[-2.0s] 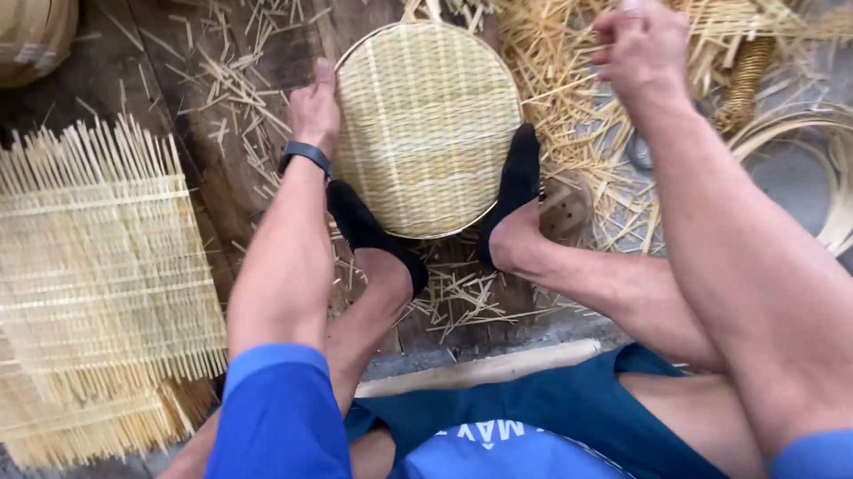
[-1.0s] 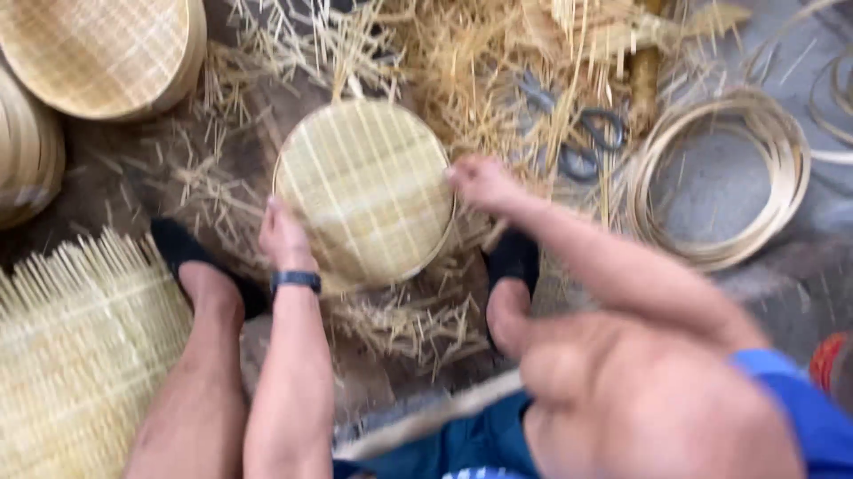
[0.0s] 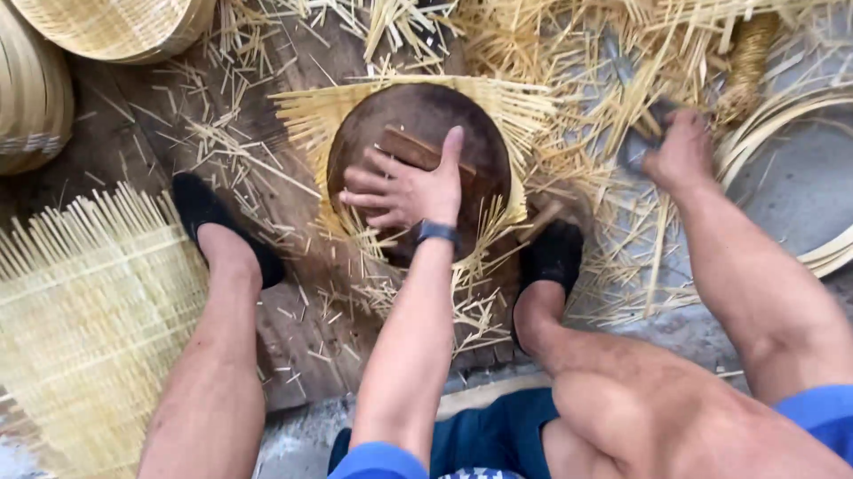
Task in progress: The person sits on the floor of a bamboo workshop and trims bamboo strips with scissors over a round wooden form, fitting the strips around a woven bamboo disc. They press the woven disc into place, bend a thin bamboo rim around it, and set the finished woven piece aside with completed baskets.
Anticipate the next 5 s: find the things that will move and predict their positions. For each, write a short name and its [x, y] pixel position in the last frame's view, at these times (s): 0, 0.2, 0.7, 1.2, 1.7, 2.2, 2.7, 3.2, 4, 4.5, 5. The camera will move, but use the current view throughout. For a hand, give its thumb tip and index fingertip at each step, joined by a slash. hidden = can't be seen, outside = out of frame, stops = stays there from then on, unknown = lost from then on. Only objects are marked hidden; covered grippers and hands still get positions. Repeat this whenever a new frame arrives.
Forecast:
round woven bamboo tray: [418, 170] [431, 172] [412, 167] [398, 166] [396, 162] [427, 154] [419, 142] [421, 143] [437, 149] [441, 158] [442, 162]
round dark wooden form: [418, 173] [425, 174] [407, 164] [395, 165] [394, 163] [421, 155] [416, 145] [418, 146] [436, 149] [440, 157] [442, 165]
grey-handled scissors: [640, 117] [640, 175] [736, 383] [734, 378] [620, 294] stops
large black scissors: hidden hidden [822, 471] [822, 471] [822, 471] [723, 341] [626, 214] [536, 111] [545, 97] [543, 86] [540, 88]
left hand: [452, 135]/[360, 158] [466, 171]/[396, 125] [436, 193]/[338, 139] [416, 184]/[335, 138] [412, 184]/[334, 137] [455, 174]/[371, 120] [465, 155]/[364, 102] [463, 161]/[367, 102] [472, 175]/[384, 104] [466, 204]/[416, 106] [481, 195]/[433, 113]
right hand: [645, 163]/[670, 121] [641, 194]/[633, 186] [717, 388]/[723, 393] [750, 362]/[740, 360] [744, 411]/[748, 407] [709, 404]/[715, 412] [618, 247]/[643, 239] [568, 135]/[584, 140] [569, 94]/[590, 96] stops

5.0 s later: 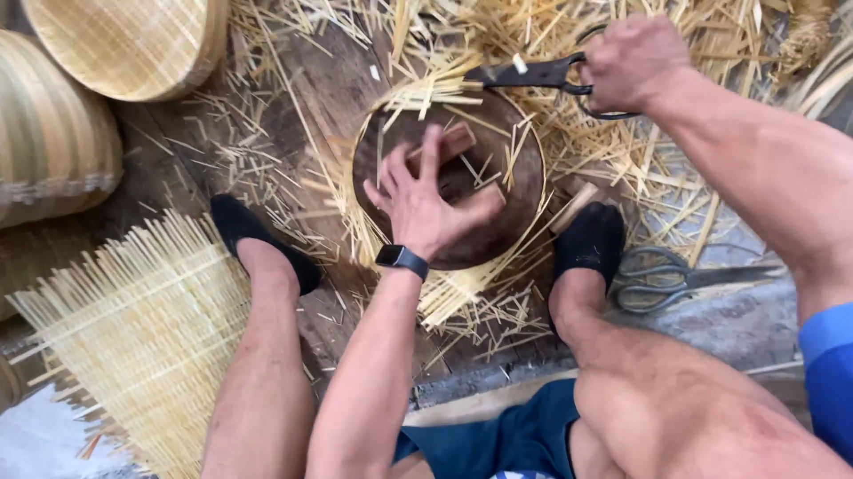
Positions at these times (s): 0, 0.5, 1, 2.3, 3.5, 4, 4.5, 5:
round woven bamboo tray: [449, 173] [442, 179] [433, 183] [446, 183] [438, 185] [443, 187] [436, 185] [433, 185]
round dark wooden form: [449, 176] [442, 180] [433, 183] [448, 185] [438, 185] [443, 187] [436, 185] [433, 185]
large black scissors: [554, 75] [552, 76] [551, 84] [539, 101] [540, 88] [546, 96] [540, 85] [531, 89]
left hand: [495, 201]/[433, 126] [496, 172]/[466, 151] [507, 195]/[466, 149] [490, 221]/[456, 145] [460, 240]/[485, 190] [435, 162]/[370, 188] [474, 169]/[380, 158] [481, 195]/[398, 138]
right hand: [598, 70]/[623, 76] [597, 88]/[615, 80] [597, 98]/[628, 78] [577, 102]/[597, 79] [572, 94]/[592, 69] [582, 93]/[601, 79] [574, 112]/[601, 70] [578, 98]/[604, 80]

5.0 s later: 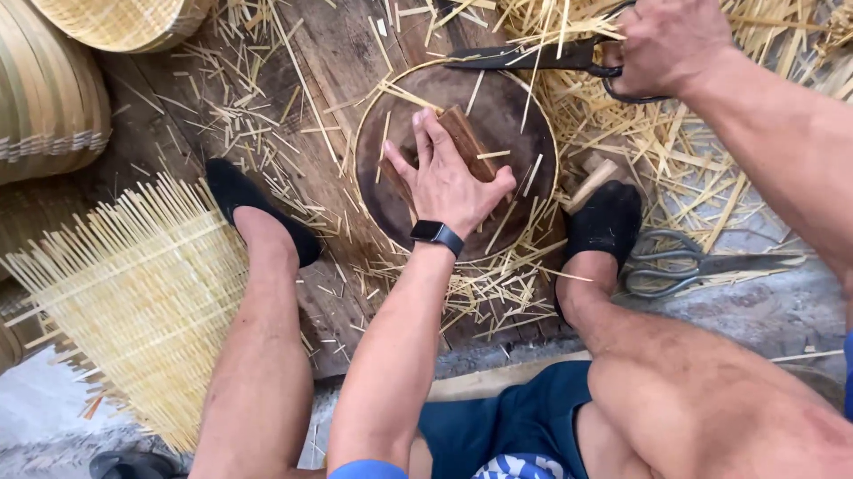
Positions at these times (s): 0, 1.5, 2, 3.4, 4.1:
round woven bamboo tray: [456, 160] [467, 179] [459, 203] [453, 189] [451, 147]
round dark wooden form: [456, 160] [467, 179] [462, 206] [453, 189] [451, 147]
large black scissors: [566, 56] outside [645, 62] [636, 59] [636, 59]
left hand: [507, 172]/[421, 106] [499, 197]/[453, 122] [439, 93]/[425, 100] [368, 179]/[359, 179] [397, 219]/[399, 226]
right hand: [617, 68]/[649, 49] outside [603, 139]/[624, 112] [537, 177]/[544, 175] [548, 129]/[553, 124]

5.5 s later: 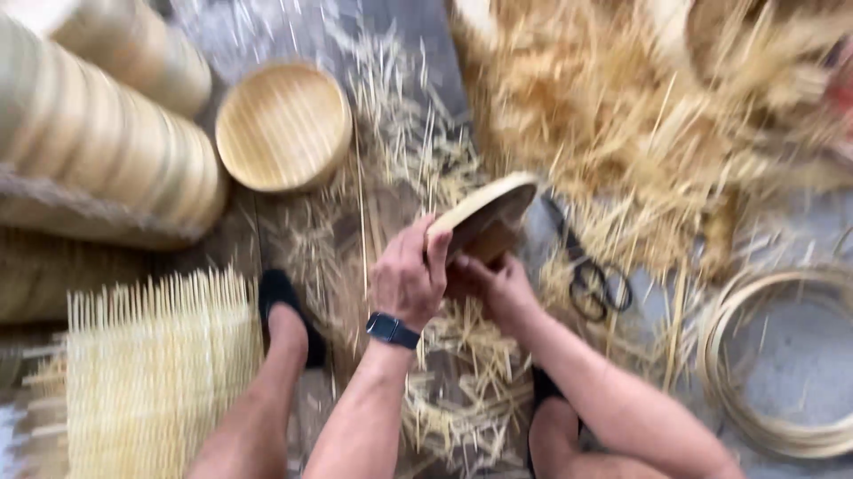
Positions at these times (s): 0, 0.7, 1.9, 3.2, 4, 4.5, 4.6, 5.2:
round woven bamboo tray: [477, 208] [402, 238] [428, 237] [274, 128] [277, 176] hidden hidden hidden
round dark wooden form: [488, 232] [517, 326] hidden [439, 251] [439, 251] [439, 251] [439, 251] hidden
square woven bamboo mat: [163, 379] [163, 379] [163, 379] [163, 379] [163, 379] [147, 376] [134, 353] [437, 237]
left hand: [441, 231]/[429, 213] [341, 229]/[342, 220] [465, 323]/[467, 292] [287, 185]/[298, 169] [249, 329]/[224, 289] [257, 390]/[211, 371] [201, 403]/[168, 375] [410, 341]/[441, 314]
right hand: [462, 257]/[464, 244] [550, 340]/[537, 311] [515, 348]/[514, 340] [530, 348]/[526, 340] [535, 333]/[535, 332] [541, 343]/[540, 343] [543, 343]/[542, 343] [571, 222]/[550, 220]

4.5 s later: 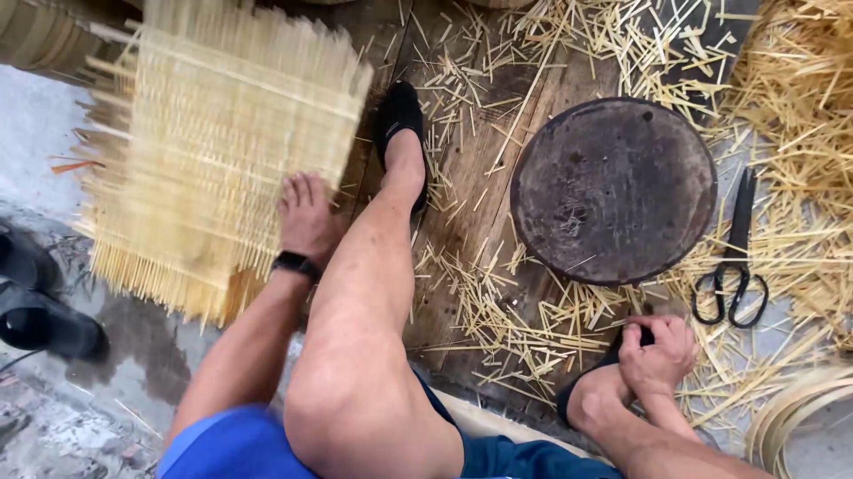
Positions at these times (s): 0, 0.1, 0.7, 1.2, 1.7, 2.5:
square woven bamboo mat: [240, 140] [252, 111] [667, 179] [658, 170] stops
left hand: [334, 212]/[298, 169] [295, 202]/[272, 154] [537, 263]/[587, 255] [559, 193]/[534, 139] [570, 198]/[544, 142] [573, 273]/[633, 210]
right hand: [634, 327]/[632, 326] [636, 327]/[635, 327] [800, 246]/[761, 226] [729, 247]/[746, 227] [679, 243]/[731, 227] [784, 399]/[822, 414]

